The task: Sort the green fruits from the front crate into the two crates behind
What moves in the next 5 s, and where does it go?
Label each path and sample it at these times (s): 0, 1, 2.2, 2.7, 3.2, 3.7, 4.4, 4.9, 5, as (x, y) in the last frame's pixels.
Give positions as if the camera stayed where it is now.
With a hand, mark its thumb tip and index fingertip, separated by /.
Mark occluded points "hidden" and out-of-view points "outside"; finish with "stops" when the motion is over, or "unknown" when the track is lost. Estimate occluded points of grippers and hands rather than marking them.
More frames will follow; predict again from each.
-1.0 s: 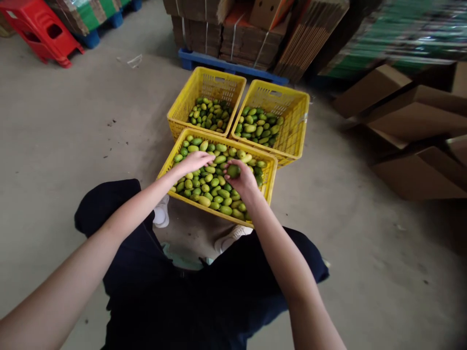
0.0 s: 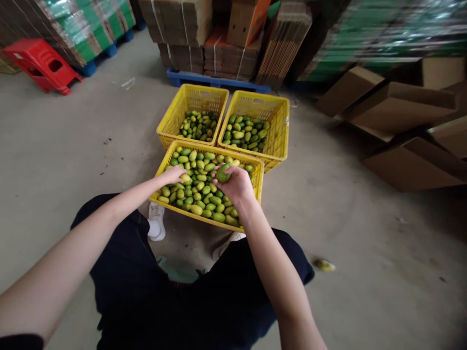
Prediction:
dark green mango: (223, 174) (218, 160) (208, 161) (213, 159) stops
small yellow mango: (185, 178) (203, 163) (193, 160) (194, 155) (193, 154) (191, 160) stops
left hand: (187, 179)/(189, 171) (206, 173)/(200, 157) (191, 147)/(199, 156) (200, 165)/(192, 151) (186, 147)/(195, 145) (194, 146)/(195, 149) (190, 142)/(199, 135) (193, 144)/(199, 137) (194, 145)/(199, 138)
right hand: (224, 173)/(224, 165) (212, 169)/(218, 151) (212, 156)/(209, 155) (208, 166)/(218, 153) (220, 156)/(216, 150) (218, 147)/(215, 149) (231, 144)/(220, 140) stops

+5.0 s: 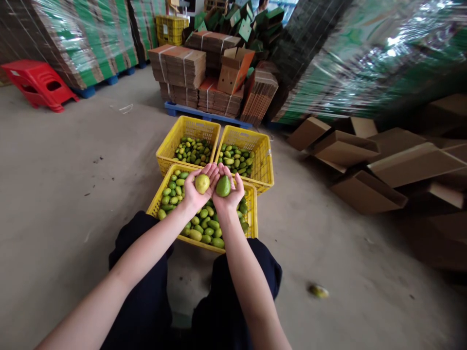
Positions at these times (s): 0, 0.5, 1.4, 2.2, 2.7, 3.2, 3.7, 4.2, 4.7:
dark green mango: (223, 186) (220, 181) (232, 178) (231, 178) (230, 184) (223, 186) (219, 187) (221, 182) (219, 188)
small yellow mango: (202, 183) (203, 177) (210, 175) (211, 169) (203, 176) (199, 180) stops
left hand: (202, 170)/(208, 165) (198, 172)/(202, 169) (216, 182)/(219, 163) (213, 180)/(209, 162) (206, 162)/(210, 175) (203, 165)/(205, 172) (190, 161)/(201, 169) (197, 161)/(197, 169) (191, 163)/(202, 166)
right hand: (235, 172)/(226, 168) (225, 176)/(224, 176) (223, 179)/(233, 168) (224, 180)/(233, 172) (231, 168)/(226, 178) (221, 174)/(225, 177) (225, 167)/(217, 180) (211, 180)/(218, 180) (219, 172)/(213, 180)

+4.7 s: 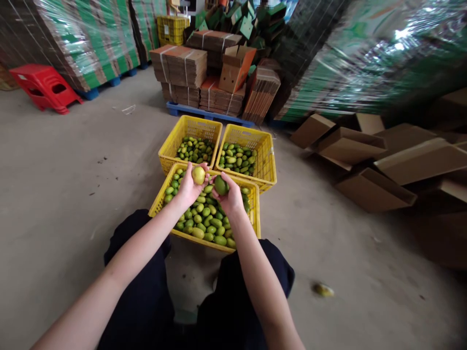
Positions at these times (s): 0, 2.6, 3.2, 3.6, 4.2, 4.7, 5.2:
light green mango: hidden hidden (200, 206) (203, 199) (185, 184) (194, 180) (213, 169)
left hand: (193, 161)/(204, 164) (222, 194)/(218, 194) (202, 207)/(202, 203) (203, 210)/(203, 198) (189, 195)/(186, 177) (195, 191)/(196, 173) (212, 178)/(215, 163)
right hand: (220, 170)/(215, 178) (214, 234)/(215, 226) (210, 236)/(210, 228) (216, 229)/(217, 222) (236, 190)/(231, 184) (229, 198)/(228, 193) (225, 181)/(233, 167)

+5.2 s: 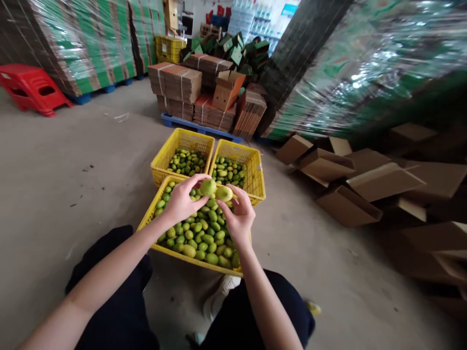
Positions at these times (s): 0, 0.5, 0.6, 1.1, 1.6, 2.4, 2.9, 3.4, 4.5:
light green mango: (208, 187) (206, 196) (205, 197) (203, 197) (200, 205) (209, 193) (199, 194) (194, 197) (191, 197)
large yellow mango: (224, 193) (221, 200) (220, 200) (216, 202) (214, 212) (224, 196) (230, 200) (218, 204) (220, 212)
left hand: (207, 195)/(211, 180) (201, 199)/(213, 190) (202, 201)/(213, 191) (202, 199)/(208, 190) (207, 195)/(203, 210) (210, 199)/(210, 184) (206, 180)/(207, 187) (191, 182)/(203, 186) (191, 185)/(198, 190)
right hand: (220, 199)/(227, 185) (217, 206)/(222, 193) (217, 206)/(221, 194) (213, 202)/(214, 197) (212, 197)/(207, 205) (221, 202)/(231, 192) (231, 190)/(227, 196) (224, 189)/(217, 188) (216, 195)/(218, 199)

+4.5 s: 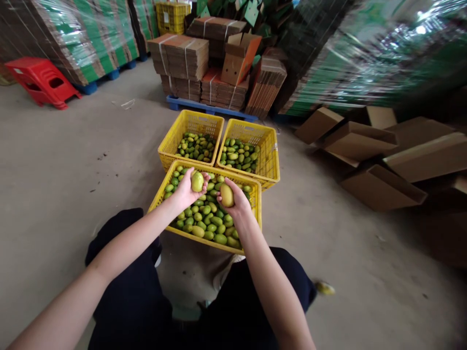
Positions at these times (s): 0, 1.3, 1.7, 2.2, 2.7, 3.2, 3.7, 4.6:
light green mango: (197, 181) (209, 174) (210, 170) (203, 172) (206, 173) (208, 175) (209, 175) (219, 174)
large yellow mango: (227, 195) (225, 178) (229, 170) (230, 185) (230, 182) (229, 181) (227, 180) (216, 188)
left hand: (197, 169)/(204, 173) (216, 185)/(210, 168) (210, 170)/(210, 166) (213, 170)/(209, 171) (206, 166)/(212, 169) (208, 171)/(209, 171) (210, 168)/(215, 170) (214, 178)/(220, 174)
right hand: (223, 178)/(225, 182) (217, 184)/(226, 172) (222, 178)/(232, 170) (230, 171)/(229, 178) (231, 172)/(231, 175) (232, 169)/(228, 172) (232, 170)/(226, 173) (222, 175)/(216, 173)

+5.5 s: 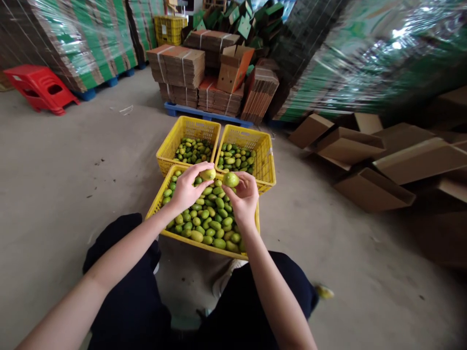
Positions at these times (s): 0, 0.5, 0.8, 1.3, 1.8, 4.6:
large yellow mango: (208, 174) (211, 177) (209, 183) (204, 174) (197, 177) hidden
left hand: (215, 182)/(215, 169) (215, 183)/(219, 170) (208, 172)/(213, 177) (199, 169)/(208, 165) (198, 167)/(207, 172) unknown
right hand: (221, 187)/(234, 176) (220, 187)/(227, 175) (225, 181)/(224, 177) (229, 180)/(227, 174) (232, 176)/(228, 183) (260, 196)/(259, 194)

